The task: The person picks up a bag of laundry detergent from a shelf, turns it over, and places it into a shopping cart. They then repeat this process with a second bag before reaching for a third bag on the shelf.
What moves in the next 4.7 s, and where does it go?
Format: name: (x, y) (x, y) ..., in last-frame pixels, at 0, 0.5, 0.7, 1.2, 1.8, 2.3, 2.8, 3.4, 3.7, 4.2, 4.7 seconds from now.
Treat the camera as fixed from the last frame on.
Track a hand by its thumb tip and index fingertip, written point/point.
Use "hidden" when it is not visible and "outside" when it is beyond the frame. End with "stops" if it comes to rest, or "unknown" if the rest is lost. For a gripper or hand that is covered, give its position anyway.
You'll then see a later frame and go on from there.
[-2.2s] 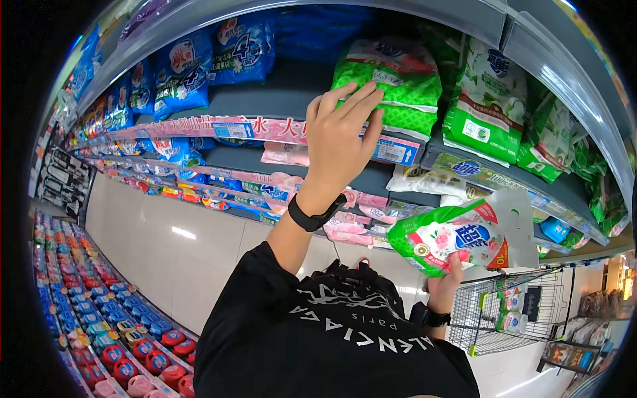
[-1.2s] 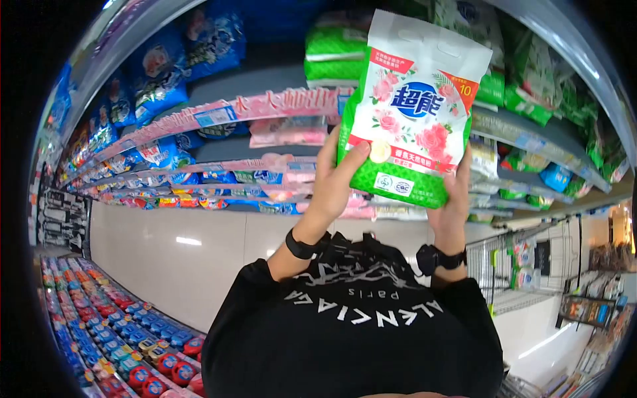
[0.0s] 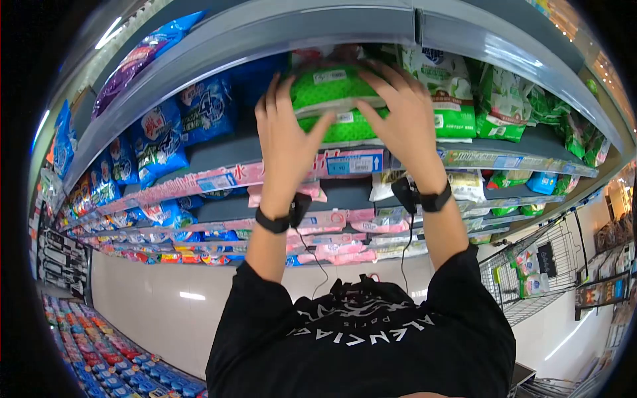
white and green detergent bag with leaf print: (444, 92) (440, 93) (460, 94) (426, 86) (436, 88) stops
left hand: (336, 114)/(304, 80) (352, 141)/(341, 117) (345, 138)/(339, 117) (336, 139)/(339, 120) (329, 133)/(329, 119) (402, 315)/(408, 304) (483, 361)/(489, 348) (520, 327)/(523, 315) (527, 301)/(527, 289) (531, 274)/(528, 267) (525, 249)/(521, 242)
right hand: (368, 96)/(371, 69) (443, 101)/(449, 95) (477, 100)/(482, 98) (436, 110)/(441, 104) (464, 238)/(474, 224) (500, 322)/(503, 317) (505, 368)/(512, 357) (527, 366)/(532, 359) (552, 342)/(555, 336) (558, 278)/(556, 279) (521, 256)/(521, 257)

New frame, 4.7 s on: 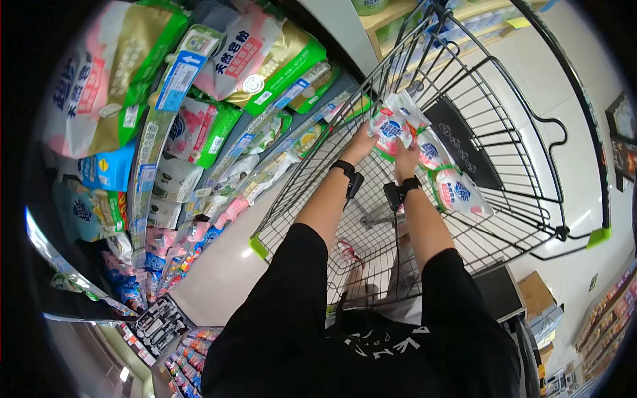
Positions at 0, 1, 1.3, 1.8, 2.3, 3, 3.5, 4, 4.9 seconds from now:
white and green detergent bag with pink roses: (390, 130) (243, 364) (212, 384) (203, 389) outside (208, 391) (213, 389) (205, 394) outside
left hand: (380, 135)/(370, 118) (247, 371)/(241, 349) (215, 392)/(214, 383) outside/(211, 387) outside (209, 393)/(207, 389) (214, 392)/(213, 386) outside/(209, 393) outside
right hand: (398, 140)/(405, 138) outside/(254, 396) outside/(224, 394) outside outside/(214, 396) outside/(216, 397) outside/(217, 396) outside outside

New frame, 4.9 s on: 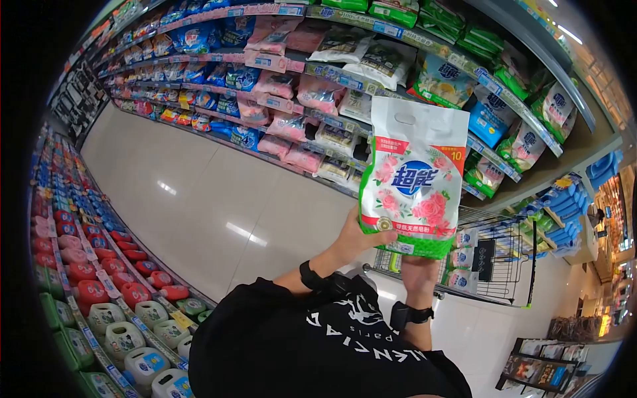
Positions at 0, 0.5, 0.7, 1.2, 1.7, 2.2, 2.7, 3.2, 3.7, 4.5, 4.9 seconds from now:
white and green detergent bag with pink roses: (413, 177) (437, 185) (396, 189) (382, 190) (383, 217) (365, 239) (381, 264) (387, 296) (397, 298) (396, 299) (392, 297)
left hand: (396, 237)/(389, 201) (400, 254)/(391, 196) (393, 251)/(396, 207) (356, 233)/(373, 204) (345, 201)/(345, 181) (309, 189)/(316, 182) (359, 305)/(348, 268) (358, 322)/(357, 302) (358, 324)/(364, 302) (357, 322)/(362, 299) (356, 320)/(359, 297)
right hand: (433, 258)/(429, 225) (413, 233)/(433, 218) (400, 237)/(410, 224) (424, 247)/(429, 221) (400, 268)/(427, 243) (387, 287)/(416, 255) (397, 309)/(419, 282) (405, 321)/(407, 303) (428, 319)/(420, 303) (427, 319)/(417, 309) (423, 318)/(414, 308)

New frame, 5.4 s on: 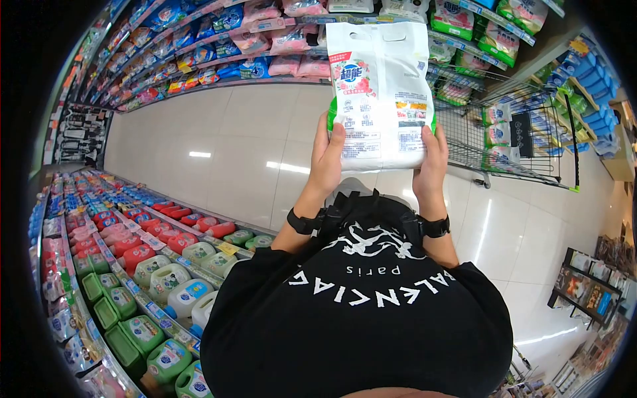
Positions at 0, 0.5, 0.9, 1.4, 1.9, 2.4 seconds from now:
white and green detergent bag with pink roses: (381, 98) (381, 98) (382, 102) (377, 102) (323, 91) (351, 104)
left hand: (338, 122)/(345, 107) (337, 118)/(347, 106) (364, 144)/(344, 106) (359, 147)/(339, 110) (372, 155)/(360, 114) (340, 161)/(354, 121)
right hand: (426, 129)/(420, 122) (430, 134)/(416, 124) (413, 143)/(410, 125) (400, 148)/(406, 126) (362, 159)/(367, 121) (416, 137)/(420, 113)

